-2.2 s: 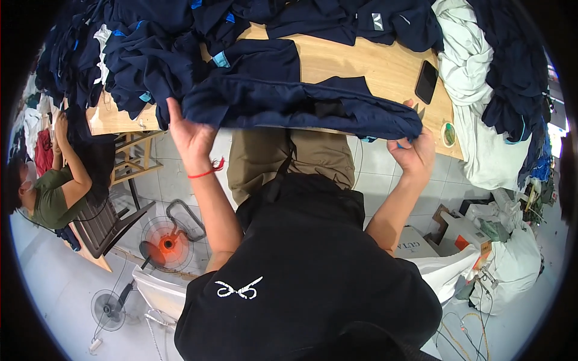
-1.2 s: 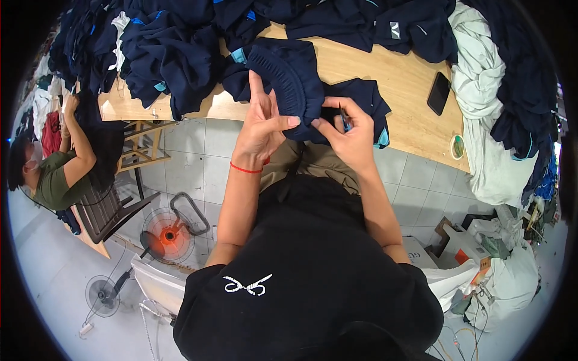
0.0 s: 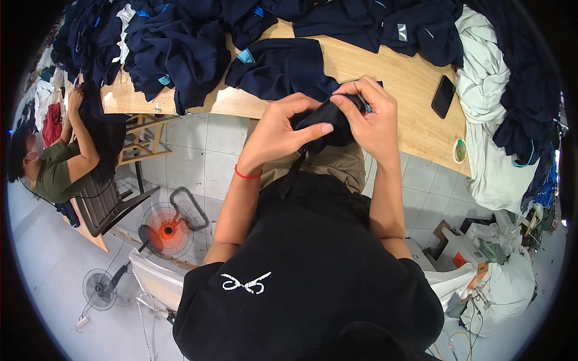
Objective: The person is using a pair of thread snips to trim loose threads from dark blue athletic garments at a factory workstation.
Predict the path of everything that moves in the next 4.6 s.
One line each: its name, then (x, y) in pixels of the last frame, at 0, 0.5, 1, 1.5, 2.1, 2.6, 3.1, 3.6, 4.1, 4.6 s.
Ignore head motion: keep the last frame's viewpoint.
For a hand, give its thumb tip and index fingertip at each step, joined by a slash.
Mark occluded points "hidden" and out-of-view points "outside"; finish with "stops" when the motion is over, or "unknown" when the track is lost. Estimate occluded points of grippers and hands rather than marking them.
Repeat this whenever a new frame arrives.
navy shorts with teal trim: (305, 90) (305, 94) (304, 96) (301, 89) (307, 83) (297, 96) (306, 95) (289, 90) (285, 101) (320, 74)
blue-handled thread snips: (367, 106) (372, 92) (393, 117) (306, 102) (404, 138) (348, 114) (305, 188) (356, 131) (323, 93) (433, 76)
left hand: (327, 127)/(323, 113) (331, 142)/(322, 140) (252, 103)/(259, 84) (235, 115)/(236, 125) (259, 88)/(283, 61) (290, 121)/(290, 93) (281, 98)/(280, 72) (250, 118)/(244, 102) (272, 112)/(265, 89) (233, 92)/(240, 74)
right hand: (335, 99)/(342, 93) (338, 87)/(352, 84) (376, 104)/(372, 107) (292, 100)/(291, 86) (383, 128)/(373, 118) (330, 121)/(325, 110) (310, 175)/(299, 169) (334, 126)/(331, 120) (306, 98)/(313, 100) (413, 74)/(420, 58)

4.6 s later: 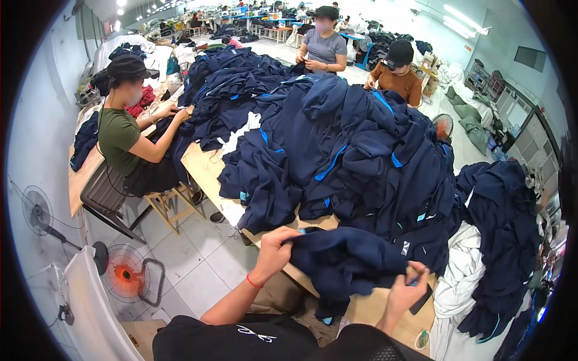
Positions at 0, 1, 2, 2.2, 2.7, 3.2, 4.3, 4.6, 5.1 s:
navy shorts with teal trim: (345, 262) (335, 280) (335, 281) (336, 282) (357, 276) (373, 268) (534, 245) (511, 239) hidden
blue-handled thread snips: (411, 278) (380, 296) (384, 296) (385, 298) (440, 290) (405, 331) hidden (475, 282) (362, 310)
left hand: (292, 244)/(303, 237) (300, 261)/(312, 246) (303, 261)/(314, 246) (304, 264)/(312, 249) (327, 216)/(339, 209) (292, 262)/(307, 251) (249, 222)/(247, 216) (254, 233)/(252, 225) (287, 213)/(285, 211)
right hand: (398, 276)/(406, 266) (377, 295)/(381, 289) (380, 294)/(383, 288) (380, 295)/(383, 290) (426, 287)/(429, 275) (399, 335)/(406, 320) unknown

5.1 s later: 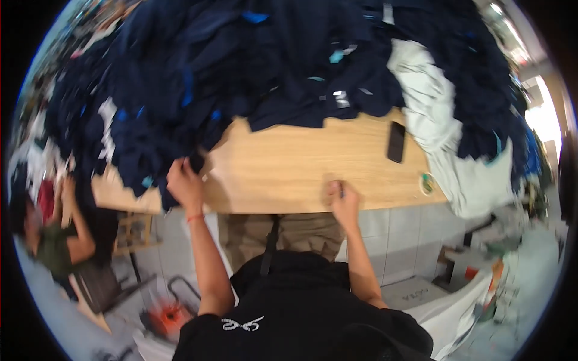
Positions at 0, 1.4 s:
blue-handled thread snips: (340, 190) (361, 167)
navy shorts with blue stripe: (163, 144) (288, 179)
left hand: (186, 161)/(185, 161) (240, 187)/(240, 184)
right hand: (335, 182)/(331, 187) (351, 163)/(351, 166)

